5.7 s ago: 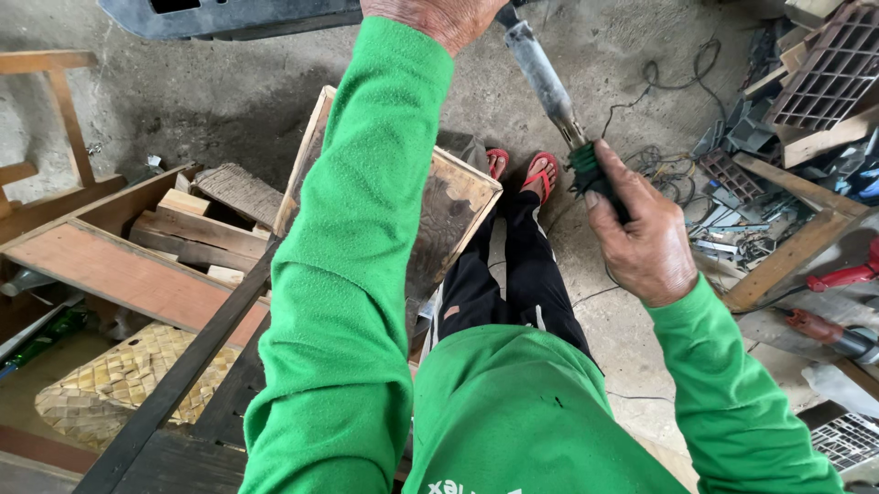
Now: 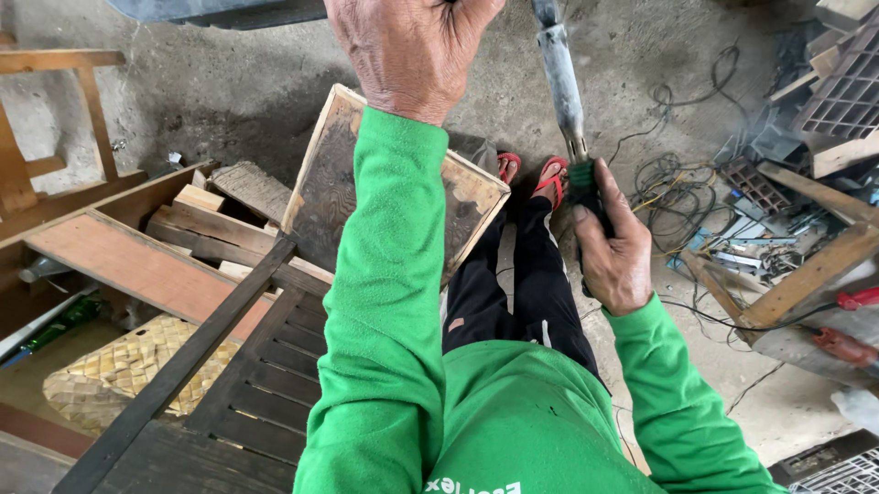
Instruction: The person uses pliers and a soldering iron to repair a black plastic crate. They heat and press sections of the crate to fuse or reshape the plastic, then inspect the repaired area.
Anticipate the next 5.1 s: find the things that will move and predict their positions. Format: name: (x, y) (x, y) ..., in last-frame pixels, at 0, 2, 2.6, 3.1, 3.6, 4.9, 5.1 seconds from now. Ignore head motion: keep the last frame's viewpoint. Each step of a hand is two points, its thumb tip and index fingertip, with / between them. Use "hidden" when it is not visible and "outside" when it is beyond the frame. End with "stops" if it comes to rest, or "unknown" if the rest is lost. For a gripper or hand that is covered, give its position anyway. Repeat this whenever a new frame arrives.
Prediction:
green-handled soldering iron: (575, 147) (587, 85) (596, 77) (578, 112) (579, 119) (597, 157) (590, 172)
yellow-handled pliers: hidden hidden hidden outside outside (399, 71) (387, 85)
right hand: (580, 211)/(600, 163) (591, 150)/(609, 80) (597, 150)/(617, 75) (586, 184)/(603, 119) (584, 181)/(602, 113) (591, 235)/(613, 180) (587, 245)/(609, 192)

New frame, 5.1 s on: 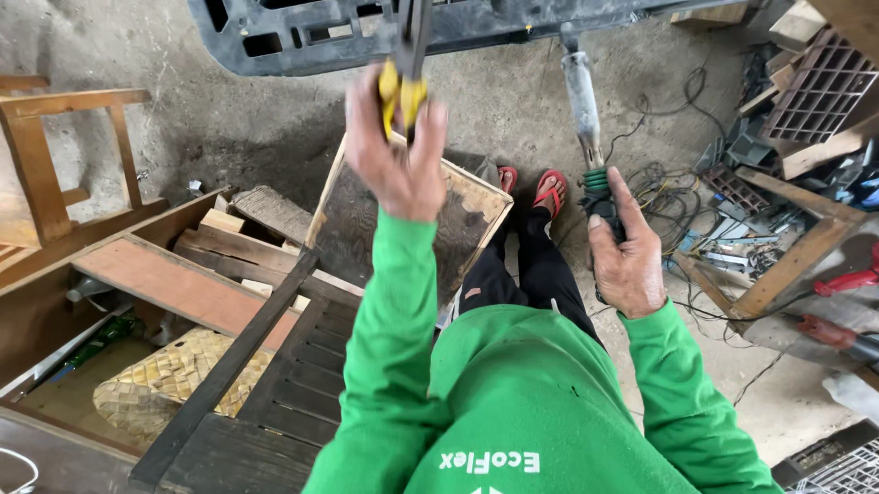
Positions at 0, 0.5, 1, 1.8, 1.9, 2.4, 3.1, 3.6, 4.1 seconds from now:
green-handled soldering iron: (592, 154) (555, 151) (570, 133) (600, 76) (626, 83) (602, 109) (601, 79) (575, 119) (549, 141)
yellow-handled pliers: (407, 75) (441, 200) (447, 201) (454, 201) (455, 200) (459, 198) (455, 195) (459, 198) (462, 202)
left hand: (435, 105)/(402, 82) (456, 223)/(427, 200) (461, 225)/(435, 204) (469, 224)/(441, 204) (469, 223)/(441, 203) (474, 218)/(448, 202) (469, 214)/(444, 199) (474, 219)/(448, 202) (475, 224)/(449, 206)
right hand: (594, 222)/(611, 172) (565, 215)/(576, 166) (579, 202)/(596, 144) (656, 158)/(619, 105) (666, 167)/(648, 99) (650, 175)/(623, 125) (656, 145)/(620, 97) (608, 183)/(601, 132) (571, 211)/(575, 157)

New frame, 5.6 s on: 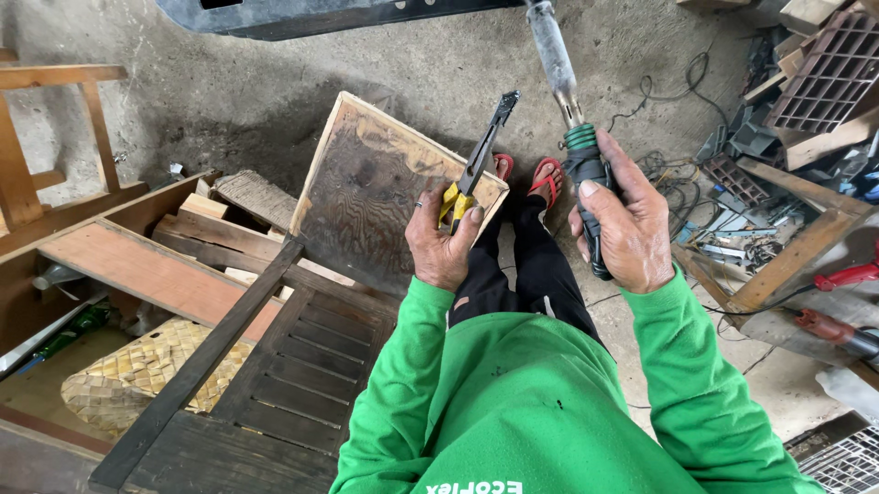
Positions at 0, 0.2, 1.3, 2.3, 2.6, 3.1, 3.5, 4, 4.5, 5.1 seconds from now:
green-handled soldering iron: (573, 115) (557, 127) (568, 118) (576, 108) (557, 117) (576, 101) (598, 90) (617, 63) (645, 95) (594, 102)
right hand: (586, 191)/(598, 136) (570, 200)/(582, 144) (582, 195)/(594, 140) (585, 189)/(599, 131) (567, 195)/(580, 137) (581, 179)/(598, 119) (598, 179)/(624, 110) (662, 159)/(636, 80) (665, 178)/(676, 106) (615, 177)/(621, 116)

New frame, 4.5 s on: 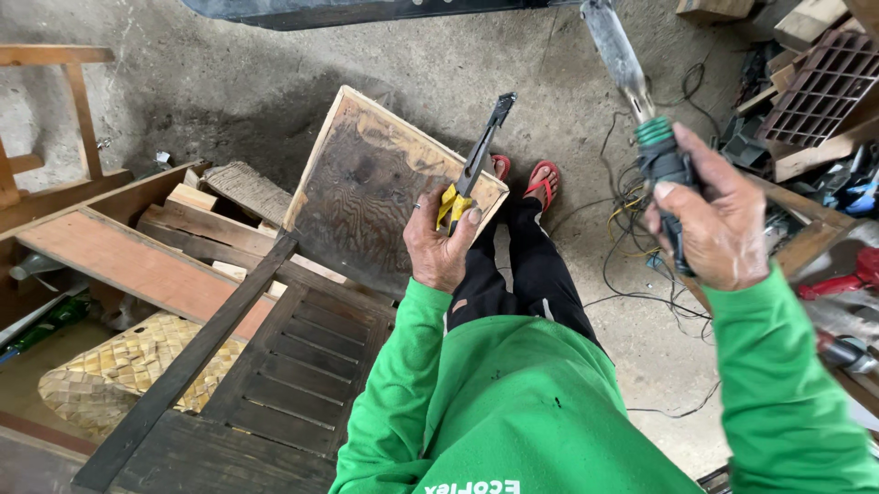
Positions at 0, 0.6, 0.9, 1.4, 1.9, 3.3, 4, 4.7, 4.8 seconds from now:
green-handled soldering iron: (644, 110) (594, 115) (602, 122) (627, 87) (580, 128) (575, 138) (574, 112) (575, 132) (579, 130)
right hand: (662, 191)/(674, 122) (613, 188)/(620, 130) (623, 190)/(631, 136) (670, 169)/(656, 115) (603, 202)/(613, 144) (580, 214)/(599, 158) (572, 193)/(595, 136) (576, 210)/(596, 156) (578, 213)/(598, 159)

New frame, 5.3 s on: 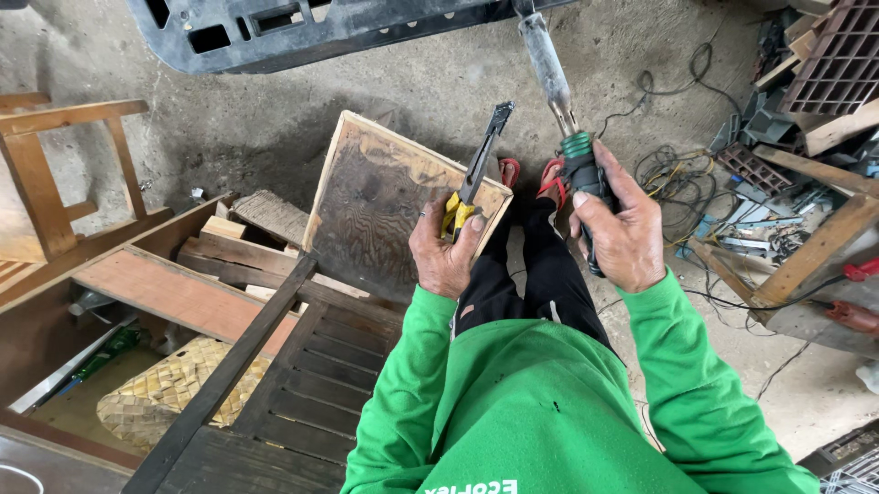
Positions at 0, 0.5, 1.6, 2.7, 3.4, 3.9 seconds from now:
green-handled soldering iron: (567, 122) (555, 136) (702, 190) outside outside outside
yellow-handled pliers: (466, 192) (465, 193) (502, 170) outside outside outside
left hand: (479, 216)/(454, 193) (478, 217)/(451, 192) (512, 199)/(496, 170) outside outside outside
right hand: (580, 199)/(591, 143) (573, 209)/(582, 154) (688, 263)/(724, 211) outside outside outside

